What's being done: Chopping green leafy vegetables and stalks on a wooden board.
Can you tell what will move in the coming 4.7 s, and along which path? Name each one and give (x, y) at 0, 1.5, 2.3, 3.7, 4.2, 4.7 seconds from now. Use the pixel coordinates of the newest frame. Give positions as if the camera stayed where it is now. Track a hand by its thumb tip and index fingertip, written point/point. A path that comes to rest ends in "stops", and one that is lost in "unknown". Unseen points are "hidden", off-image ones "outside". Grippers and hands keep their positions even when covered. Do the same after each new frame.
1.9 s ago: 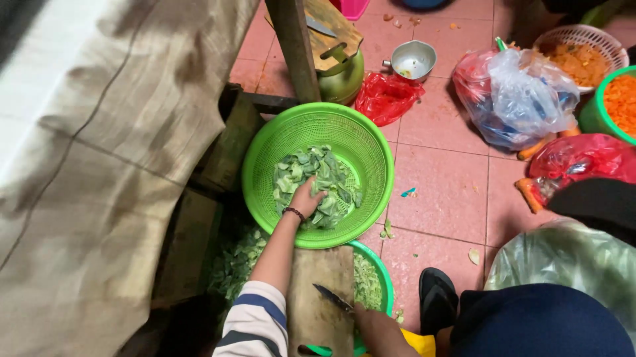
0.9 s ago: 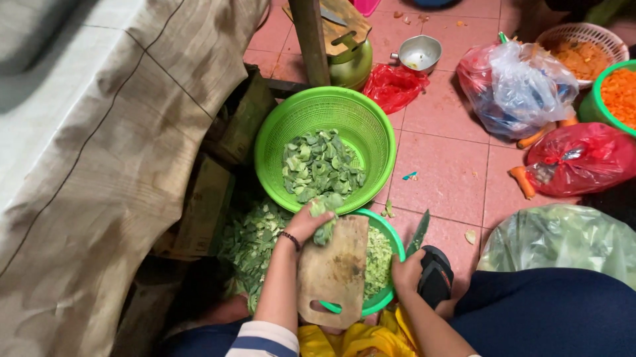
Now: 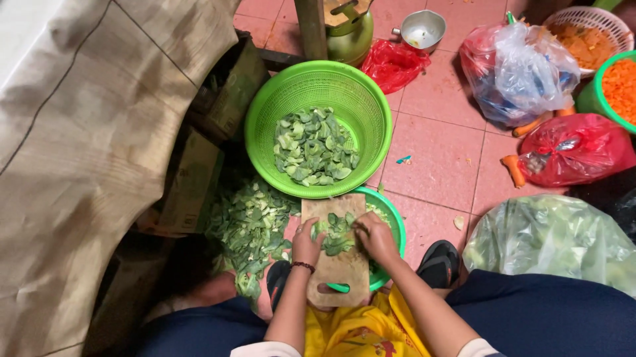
kitchen knife with red handle: hidden (376, 226) (400, 215) (369, 234) (382, 227) (372, 229)
handful of green leaves: (336, 233) (339, 233) (356, 231) (347, 248) (356, 242) (352, 248)
left hand: (327, 238)/(316, 218) (320, 234)/(311, 226) (345, 245)/(340, 235) (344, 239)/(341, 235) (331, 222)/(337, 219) (335, 215)/(330, 210)
right hand: (360, 230)/(359, 222) (359, 235)/(359, 232) (382, 224)/(381, 226) (355, 247)/(354, 236) (368, 237)/(366, 234) (362, 242)/(362, 237)

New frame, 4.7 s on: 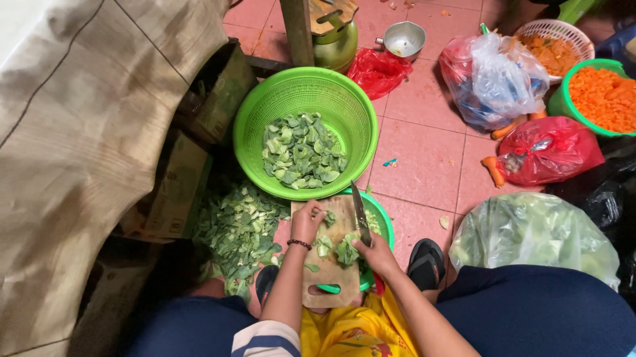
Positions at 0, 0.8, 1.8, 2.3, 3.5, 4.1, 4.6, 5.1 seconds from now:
kitchen knife with red handle: (363, 228) (371, 215) (362, 226) (349, 228) (349, 231) (364, 230) (354, 229) (365, 227)
handful of green leaves: (344, 247) (346, 233) (340, 239) (345, 254) (343, 257) (356, 259) (341, 235) (341, 232)
left hand: (326, 216)/(321, 210) (329, 229)/(329, 222) (328, 233)/(331, 221) (308, 234)/(313, 224) (332, 242)/(333, 237) (331, 241)/(332, 234) (336, 240)/(336, 234) (336, 243)/(339, 232)
right hand: (353, 241)/(353, 236) (357, 224)/(357, 226) (349, 233)/(348, 235) (348, 247)/(352, 237) (345, 253)/(346, 248) (359, 251)/(358, 245) (340, 238)/(345, 231) (369, 248)/(372, 233)

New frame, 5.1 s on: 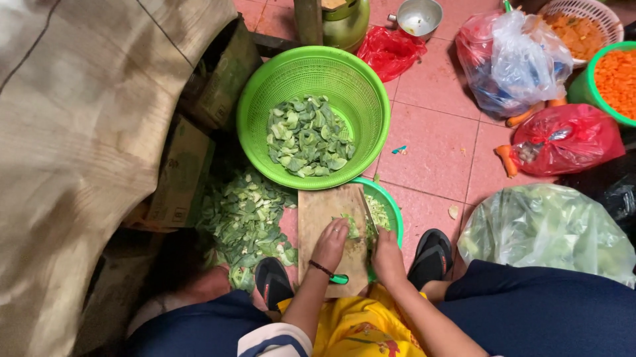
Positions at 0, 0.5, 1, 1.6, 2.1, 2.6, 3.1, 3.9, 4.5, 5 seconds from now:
kitchen knife with red handle: (373, 222) (367, 240) (361, 238) (361, 241) (354, 228) (349, 233) (358, 240) (357, 241) (357, 243) (352, 230)
right hand: (377, 243)/(380, 229) (381, 264)/(382, 257) (375, 260)/(374, 253) (377, 264)/(375, 256) (371, 251)/(369, 242) (366, 253)/(364, 242) (375, 263)/(372, 252) (374, 261)/(371, 252) (374, 261)/(371, 250) (370, 253)/(366, 239)

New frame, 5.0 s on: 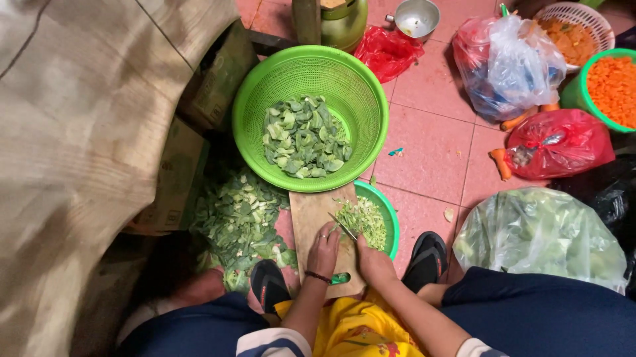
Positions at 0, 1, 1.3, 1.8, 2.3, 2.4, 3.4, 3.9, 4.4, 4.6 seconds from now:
kitchen knife with red handle: (350, 233) (350, 243) (359, 244) (349, 240) (354, 245) (352, 246) (358, 250) (343, 239) (345, 244) (349, 251)
left hand: (341, 237)/(338, 230) (343, 244)/(339, 235) (338, 239)/(335, 235) (339, 240)/(336, 236) (335, 237)/(333, 235) (335, 237)/(333, 235) (336, 239)/(331, 233) (330, 236)/(329, 233) stops
right hand: (368, 256)/(364, 242) (366, 262)/(365, 251) (373, 265)/(371, 255) (366, 263)/(363, 255) (369, 268)/(367, 259) (366, 264)/(364, 256) (374, 273)/(372, 262) (361, 260)/(358, 252) (360, 262)/(359, 257) (365, 270)/(363, 263)

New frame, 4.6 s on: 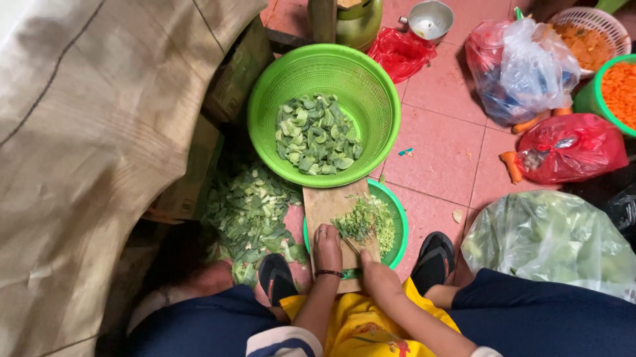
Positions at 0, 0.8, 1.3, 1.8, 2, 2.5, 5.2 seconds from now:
kitchen knife with red handle: (355, 249) (362, 263) (362, 270) (338, 272) (343, 262) (355, 248) hidden
wooden cutting board with handle slot: (340, 235) (340, 235) (340, 235) (341, 241) (346, 245) (338, 259) (340, 233)
handful of green leaves: (353, 223) (353, 231) (353, 231) (353, 231) (359, 239) hidden hidden
left hand: (335, 233)/(333, 231) (335, 240)/(332, 236) (333, 240)/(327, 236) (308, 218)/(302, 215) (304, 218)/(298, 221) (296, 220)/(287, 221) (313, 121)/(307, 116)
right hand: (371, 269)/(369, 261) (380, 281)/(379, 276) (384, 287)/(381, 275) (361, 283)/(355, 275) (358, 278)/(356, 274) (362, 270)/(363, 265) unknown

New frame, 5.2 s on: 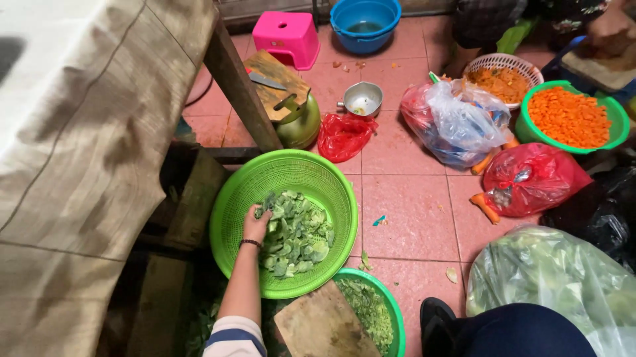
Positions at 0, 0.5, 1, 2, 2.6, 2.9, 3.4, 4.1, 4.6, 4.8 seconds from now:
kitchen knife with red handle: hidden hidden (324, 302) (327, 319) (344, 310) (341, 312) (340, 321) (327, 341) (331, 332) (335, 332)
wooden cutting board with handle slot: (326, 329) (325, 354) (316, 352) stops
handful of green leaves: (264, 208) (290, 286) (304, 339) (323, 335) (317, 335) (318, 339) (318, 345) (308, 332) (308, 316) (316, 318)
left hand: (272, 212)/(266, 207) (283, 278)/(293, 278) (302, 328)/(309, 326) (307, 318)/(316, 322) (331, 338)/(324, 325) (322, 336)/(321, 332) outside/(323, 350) outside outside/(299, 352) (328, 353)/(319, 339)

